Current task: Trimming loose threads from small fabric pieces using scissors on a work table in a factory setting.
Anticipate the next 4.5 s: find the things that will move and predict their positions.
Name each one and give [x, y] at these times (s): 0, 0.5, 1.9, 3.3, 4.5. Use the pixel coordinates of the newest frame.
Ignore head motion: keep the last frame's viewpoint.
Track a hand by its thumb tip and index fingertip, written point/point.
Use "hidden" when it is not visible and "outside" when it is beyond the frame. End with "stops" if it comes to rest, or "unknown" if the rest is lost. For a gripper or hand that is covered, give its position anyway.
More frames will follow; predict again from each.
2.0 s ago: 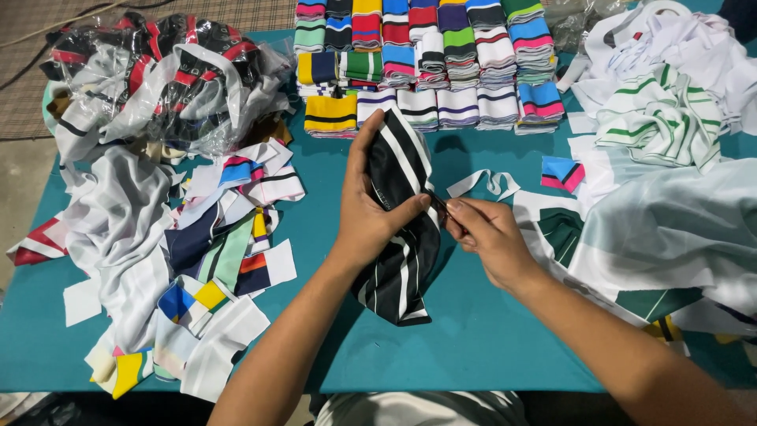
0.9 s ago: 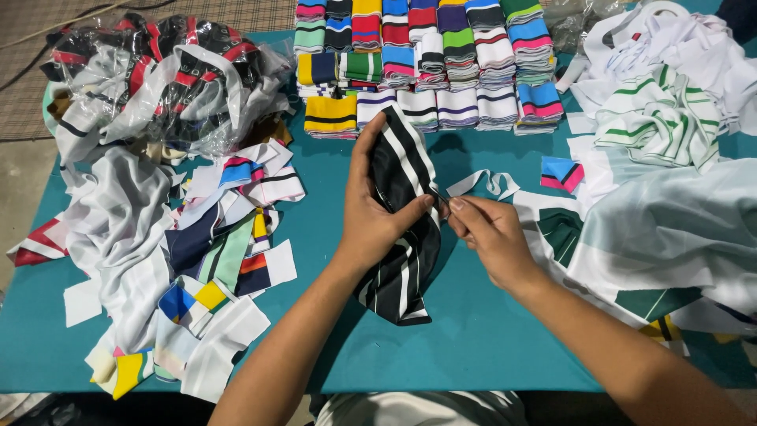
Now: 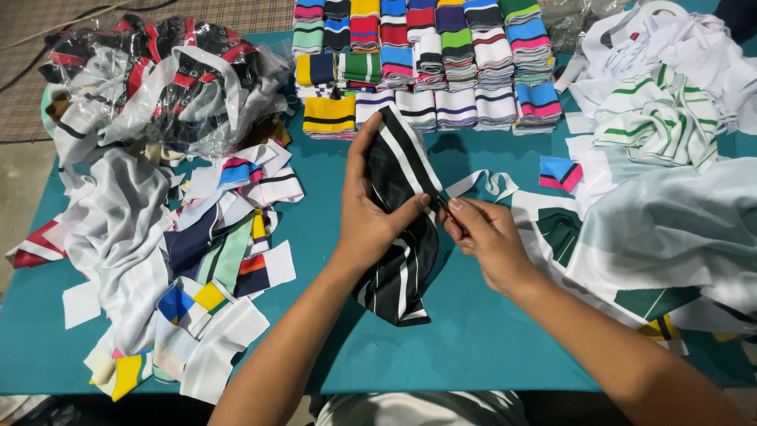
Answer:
left hand: [427, 194]/[371, 115] [426, 195]/[368, 114] [436, 203]/[385, 122] [442, 208]/[398, 126] [443, 210]/[400, 126]
right hand: [449, 194]/[447, 238] [449, 196]/[445, 234] [456, 194]/[452, 234] [457, 194]/[455, 232] [460, 193]/[460, 229]

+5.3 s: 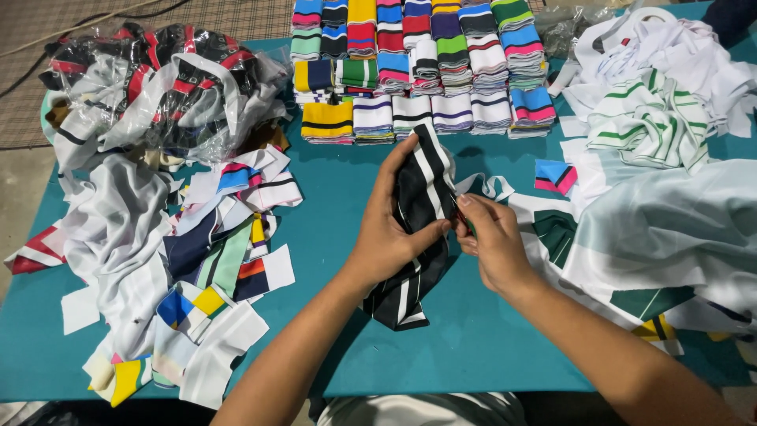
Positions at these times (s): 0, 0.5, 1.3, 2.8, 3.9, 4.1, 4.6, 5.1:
black fabric piece with white stripes: [420, 225] [420, 225] [428, 228] [430, 226] stops
thread snips: [460, 211] [461, 210] [469, 208] [473, 211] stops
left hand: [447, 219]/[410, 134] [443, 219]/[406, 133] [453, 227]/[422, 138] [452, 228]/[421, 137] [455, 233]/[431, 145] stops
right hand: [460, 197]/[457, 228] [462, 197]/[457, 228] [467, 193]/[460, 221] [474, 194]/[463, 216] [478, 191]/[466, 214] [478, 186]/[470, 218] stops

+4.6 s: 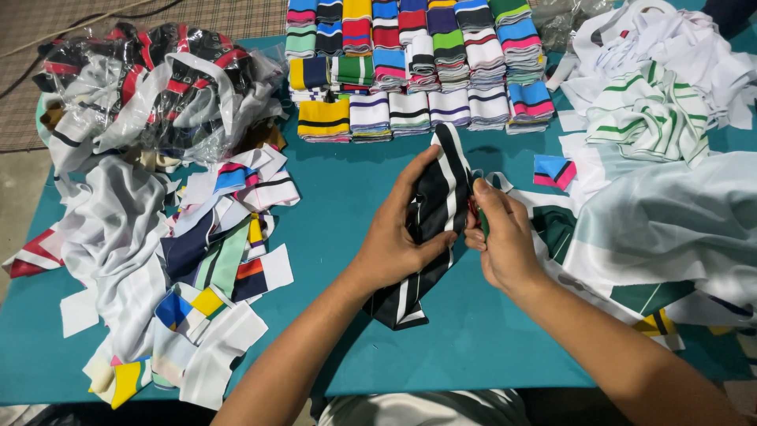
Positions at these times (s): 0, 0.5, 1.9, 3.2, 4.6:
black fabric piece with white stripes: [432, 227] [431, 225] [436, 229] [438, 230] [409, 241]
thread snips: [477, 205] [475, 205] [481, 202] [491, 203] [502, 181]
left hand: [452, 231]/[430, 144] [450, 228]/[426, 143] [453, 236]/[443, 152] [449, 242]/[457, 164] [392, 207]/[381, 210]
right hand: [478, 178]/[471, 217] [475, 181]/[470, 214] [480, 179]/[469, 210] [491, 173]/[471, 205] [468, 185]/[476, 198]

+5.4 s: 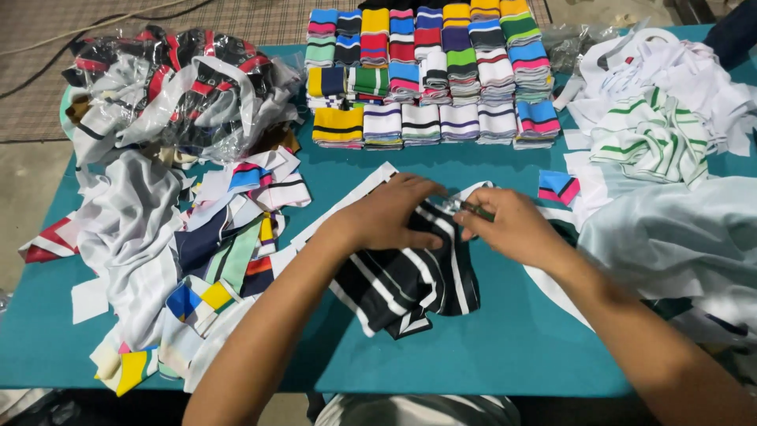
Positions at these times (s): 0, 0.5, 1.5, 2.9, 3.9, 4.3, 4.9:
black fabric piece with white stripes: [405, 263] [410, 255] [411, 254] [393, 253] [404, 258] stops
thread snips: [471, 208] [488, 190] [488, 184] [441, 204] [464, 169] [450, 186] [444, 191]
long white trimmed fabric strip: [471, 191] [468, 199] [475, 203] [528, 177] stops
short white fabric trimming: hidden hidden hidden [452, 174] [454, 200] [449, 202] hidden
left hand: [442, 245]/[441, 198] [435, 216]/[433, 204] [425, 198]/[410, 190] [392, 193]/[392, 171] [428, 203]/[437, 190] [421, 192]/[430, 181] [417, 187]/[425, 175]
right hand: [461, 215]/[462, 226] [472, 198]/[478, 209] [471, 186]/[470, 200] [423, 211]/[415, 199] [456, 167]/[453, 159] [467, 168]/[472, 205] [445, 184]/[446, 202]

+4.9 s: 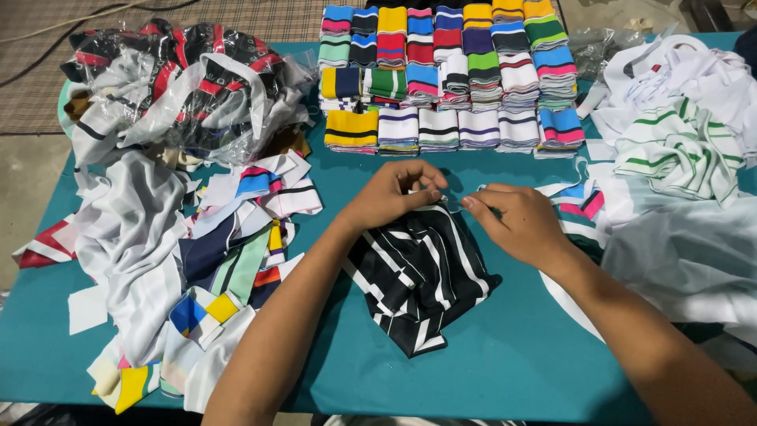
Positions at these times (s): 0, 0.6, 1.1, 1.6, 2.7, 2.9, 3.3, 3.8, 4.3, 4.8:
thread snips: [466, 202] [455, 201] stops
left hand: [438, 198]/[447, 185] [441, 196]/[448, 183] [441, 193]/[450, 178] [439, 192]/[446, 174] [447, 215]/[450, 197] [445, 213]/[447, 195] [443, 211]/[451, 195] stops

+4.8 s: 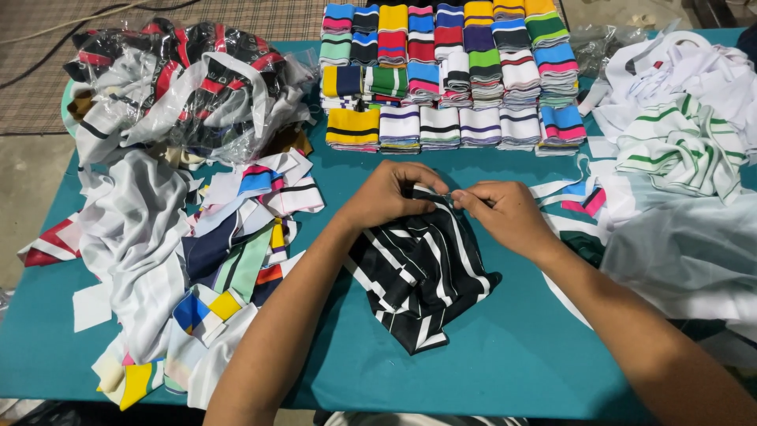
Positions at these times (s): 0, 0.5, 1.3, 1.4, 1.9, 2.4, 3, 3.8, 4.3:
thread snips: [451, 196] [453, 198] [453, 197] [451, 198] [463, 194] [480, 183] [484, 221] [492, 203] [482, 228]
left hand: [437, 209]/[448, 189] [438, 207]/[448, 186] [439, 206]/[449, 185] [440, 207]/[450, 186] [438, 207]/[450, 176] [448, 205]/[449, 188] [425, 214]/[433, 212] [448, 242]/[429, 231] [457, 240]/[431, 202]
right hand: [457, 187]/[457, 209] [457, 185]/[455, 204] [459, 190]/[453, 201] [456, 189]/[451, 202] [460, 185]/[459, 198] [462, 188]/[462, 189] [465, 245]/[485, 259] [488, 206]/[487, 208] [496, 225]/[505, 263]

